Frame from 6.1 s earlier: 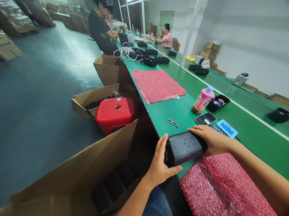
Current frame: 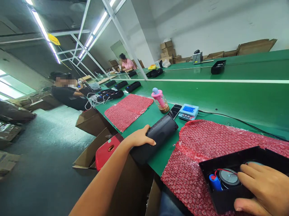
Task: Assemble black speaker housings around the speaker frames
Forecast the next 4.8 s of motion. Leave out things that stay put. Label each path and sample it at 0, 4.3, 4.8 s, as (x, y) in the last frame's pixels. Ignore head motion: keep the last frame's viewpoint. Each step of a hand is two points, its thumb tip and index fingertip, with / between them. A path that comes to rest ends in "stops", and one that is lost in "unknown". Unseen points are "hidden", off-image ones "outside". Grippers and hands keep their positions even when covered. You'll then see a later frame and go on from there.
assembled black speaker: (154, 139) (161, 143) (161, 143)
black speaker frame with two drivers: (242, 179) (253, 197) (253, 197)
black curved housing cover: hidden (172, 190) outside
right hand: (233, 204)/(242, 188) outside/(177, 175) unknown

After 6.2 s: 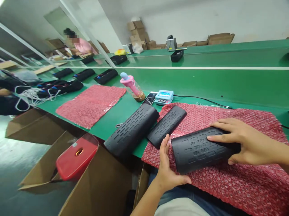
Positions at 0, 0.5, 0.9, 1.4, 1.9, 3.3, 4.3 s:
black curved housing cover: (204, 149) (202, 149) (200, 148) (206, 145) (204, 132) (201, 130) (201, 131)
left hand: (190, 186)/(164, 141) (188, 173)/(171, 138) (187, 165)/(177, 136) (199, 158)/(200, 133) (197, 143)/(194, 120) (200, 143)/(190, 125) (200, 143)/(191, 124)
right hand: (228, 155)/(207, 138) (223, 156)/(204, 139) (222, 157)/(204, 137) (220, 156)/(203, 137) (220, 141)/(211, 118) (200, 147)/(188, 115) (199, 147)/(188, 113)

